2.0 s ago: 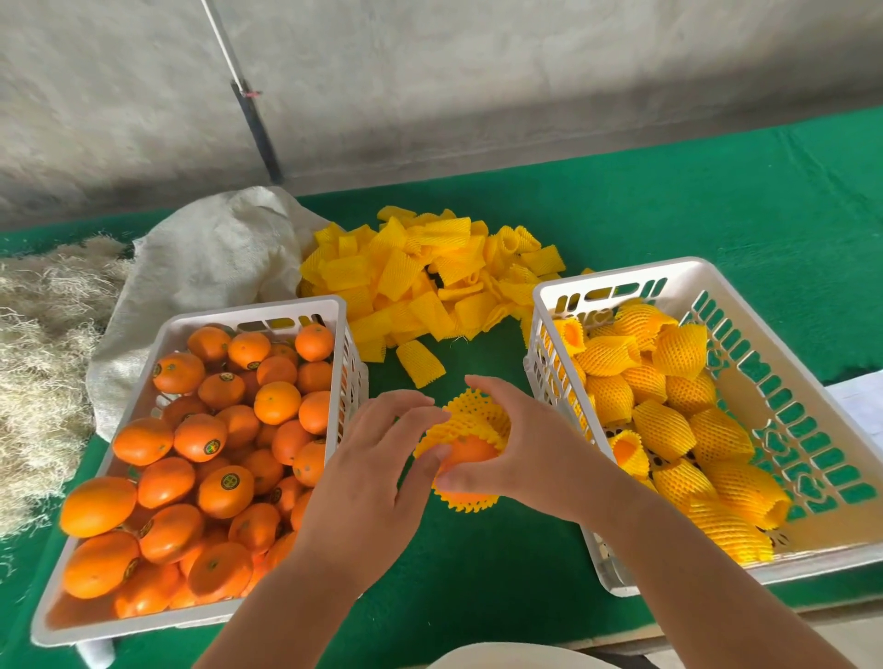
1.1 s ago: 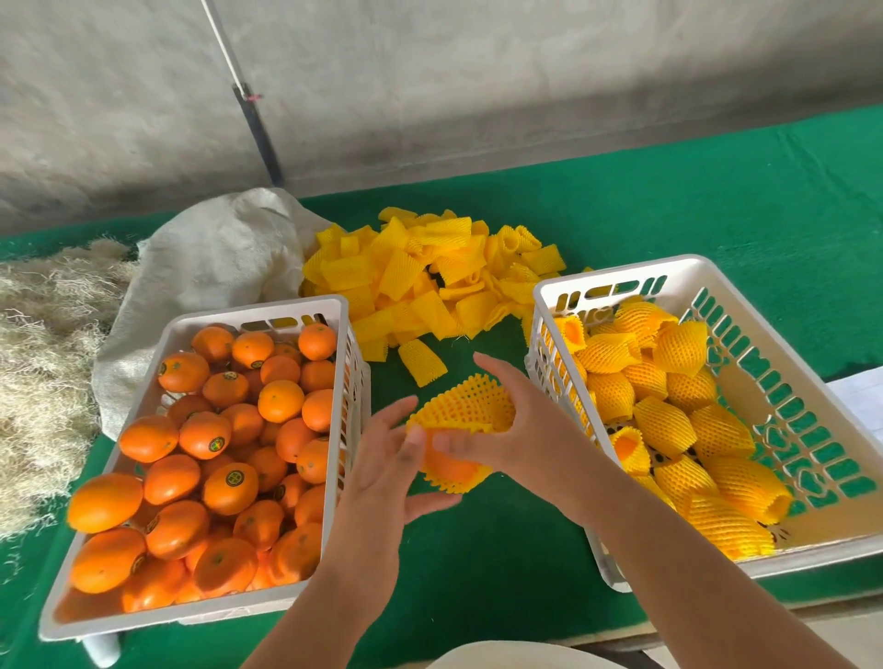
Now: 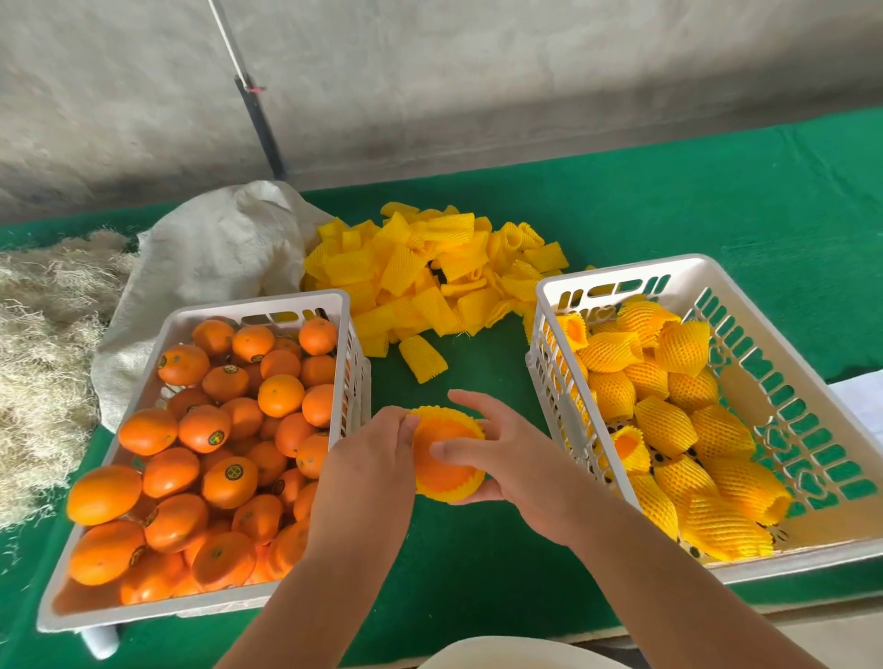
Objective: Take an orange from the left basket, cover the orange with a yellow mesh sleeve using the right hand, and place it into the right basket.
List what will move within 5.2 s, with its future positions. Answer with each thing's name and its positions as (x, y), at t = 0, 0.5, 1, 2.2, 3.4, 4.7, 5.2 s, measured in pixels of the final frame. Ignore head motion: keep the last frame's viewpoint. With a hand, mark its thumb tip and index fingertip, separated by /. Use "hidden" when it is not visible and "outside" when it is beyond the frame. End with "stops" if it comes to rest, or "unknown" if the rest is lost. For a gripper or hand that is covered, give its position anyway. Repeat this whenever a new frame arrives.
orange: (444, 452) (464, 427) (453, 423) (643, 375) hidden hidden hidden
yellow mesh sleeve: (446, 452) (463, 428) (454, 420) (643, 368) (623, 401) stops
orange: hidden hidden hidden hidden hidden (294, 372) (326, 388)
left hand: (411, 415)/(417, 421) (459, 434)/(451, 374) (442, 422)/(438, 389) (486, 398)/(492, 400) (358, 405)/(361, 400) (283, 366)/(282, 354) (317, 369)/(331, 369)
right hand: (426, 448)/(444, 390) (433, 410)/(467, 375) (463, 429)/(465, 361) (628, 365)/(660, 349) (507, 321)/(521, 298) (433, 379)/(437, 349) (454, 367)/(446, 361)

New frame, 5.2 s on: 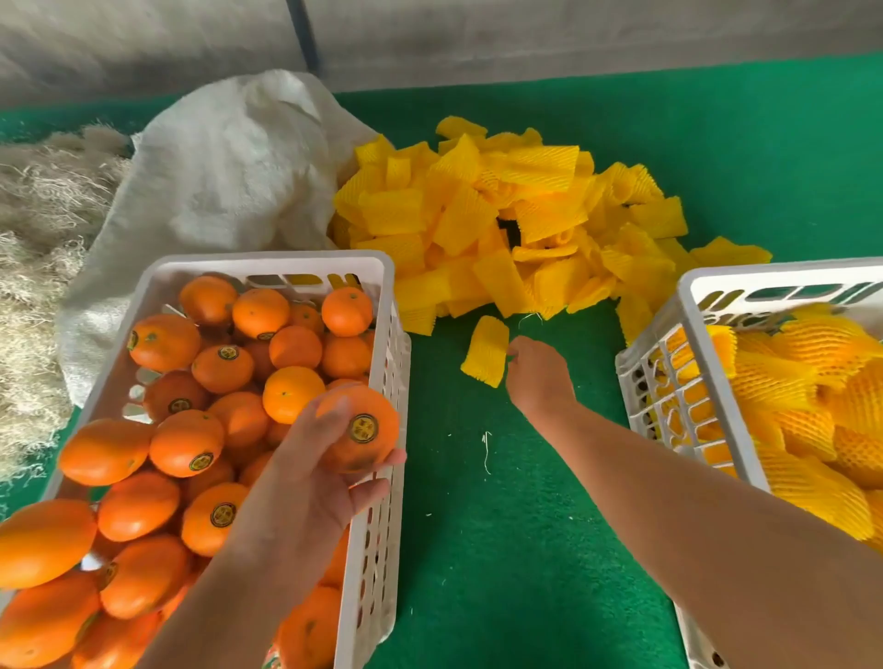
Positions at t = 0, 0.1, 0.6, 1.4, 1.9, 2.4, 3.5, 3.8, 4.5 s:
orange: (355, 428) (388, 433) (438, 481) (485, 442) (486, 429) (499, 455) (498, 473) (498, 471) (503, 450)
yellow mesh sleeve: (486, 350) (486, 350) (476, 378) (584, 419) (584, 430) (569, 438) (584, 436) (577, 462) (569, 458)
left hand: (342, 404)/(363, 391) (381, 408)/(399, 393) (445, 455)/(433, 440) (494, 407)/(489, 412) (518, 457)/(506, 390) (533, 494)/(544, 426) (536, 462)/(536, 427) (533, 456)/(531, 430) (544, 476)/(506, 413)
right hand: (522, 367)/(511, 355) (522, 375)/(515, 351) (498, 358)/(491, 343) (613, 399)/(618, 415) (608, 413)/(627, 435) (627, 457)/(664, 455) (608, 470)/(576, 442) (586, 508)/(555, 471) (582, 537)/(543, 488)

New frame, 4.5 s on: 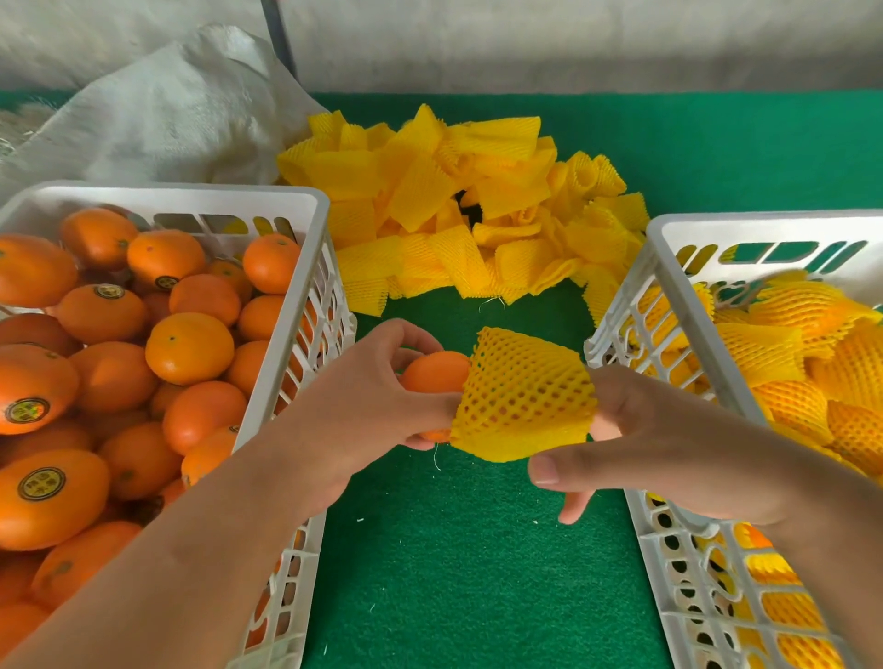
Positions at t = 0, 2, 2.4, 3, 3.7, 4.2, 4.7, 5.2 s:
orange: (440, 393) (513, 360) (512, 359) (522, 367) (526, 374) (526, 378) (495, 408) (471, 389)
yellow mesh sleeve: (523, 396) (544, 361) (543, 359) (556, 372) (566, 376) (558, 378) (515, 410) (497, 383)
left hand: (491, 417)/(448, 356) (514, 385)/(473, 354) (494, 373)/(471, 358) (477, 369)/(468, 349) (485, 381)/(506, 322) (489, 391)/(497, 323) (527, 439)/(511, 348) (509, 415)/(487, 328)

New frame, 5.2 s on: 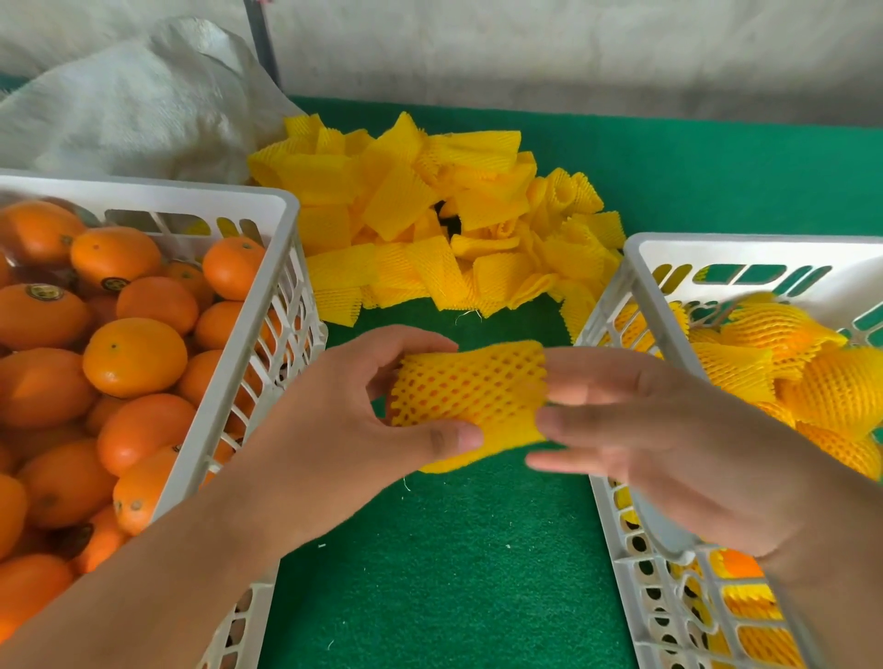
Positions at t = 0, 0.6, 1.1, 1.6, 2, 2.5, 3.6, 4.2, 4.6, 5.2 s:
orange: (441, 410) (412, 422) (489, 407) (489, 414) (518, 419) (491, 418) (798, 280) (731, 320) hidden hidden
yellow mesh sleeve: (469, 404) (436, 406) (490, 399) (486, 409) (517, 411) (485, 420) (783, 277) (720, 315) (728, 313) (728, 313)
left hand: (481, 441)/(461, 344) (482, 409)/(444, 373) (444, 389)/(466, 354) (428, 355)/(440, 378) (475, 401)/(478, 410) (480, 365)/(493, 382) (446, 430)/(470, 407) (440, 415)/(433, 401) (227, 416)/(239, 403) (198, 516)/(141, 407)
right hand: (538, 433)/(496, 386) (474, 461)/(508, 386) (498, 407)/(489, 350) (479, 418)/(486, 365) (496, 407)/(533, 372) (481, 458)/(487, 355) (814, 233)/(798, 266) (728, 324)/(785, 314) (718, 314)/(739, 269) (426, 207)/(420, 186)

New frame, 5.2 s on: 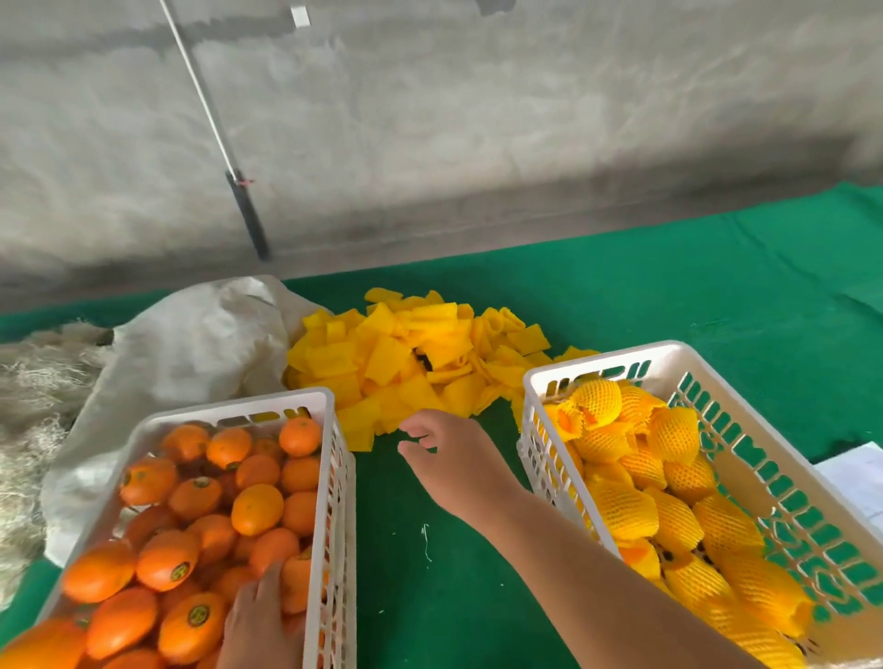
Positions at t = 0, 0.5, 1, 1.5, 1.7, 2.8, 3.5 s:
orange: (298, 579) (299, 581) (269, 572) (314, 575) (336, 560) (352, 544) (327, 539)
yellow mesh sleeve: hidden hidden hidden hidden hidden (358, 412) (436, 499)
left hand: (315, 596)/(273, 540) (315, 596)/(294, 548) (249, 569)/(276, 555) (345, 597)/(303, 553) (358, 582)/(322, 528) (377, 570)/(345, 520) (329, 534)/(311, 513)
right hand: (405, 436)/(401, 418) (316, 520)/(314, 498) (295, 568)/(302, 533) (351, 588)/(338, 546) (383, 556)/(367, 528) (353, 417)/(361, 426) (458, 493)/(459, 509)

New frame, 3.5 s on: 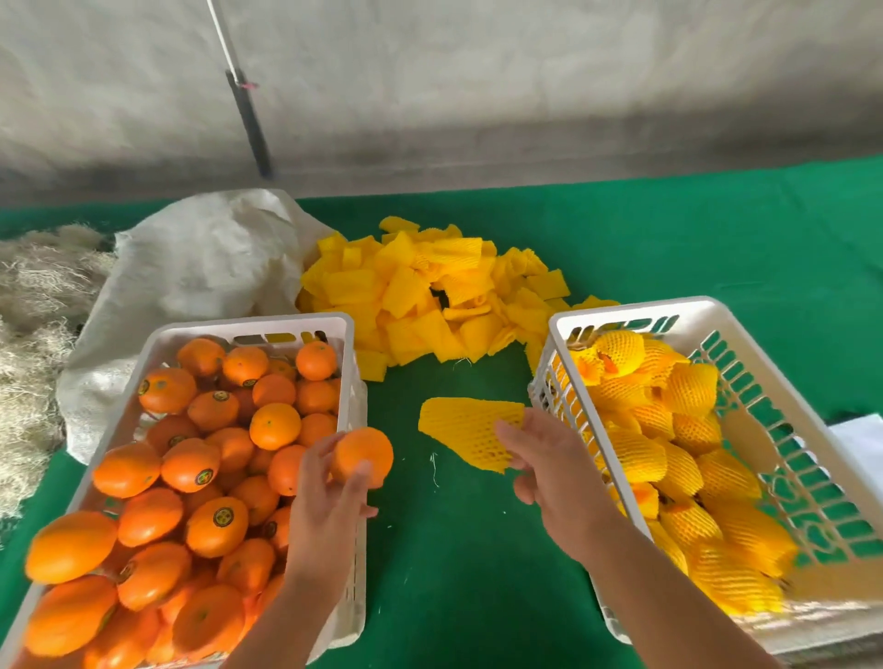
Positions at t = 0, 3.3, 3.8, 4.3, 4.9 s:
orange: (362, 458) hidden hidden hidden (504, 492)
yellow mesh sleeve: (473, 430) hidden hidden hidden (544, 511)

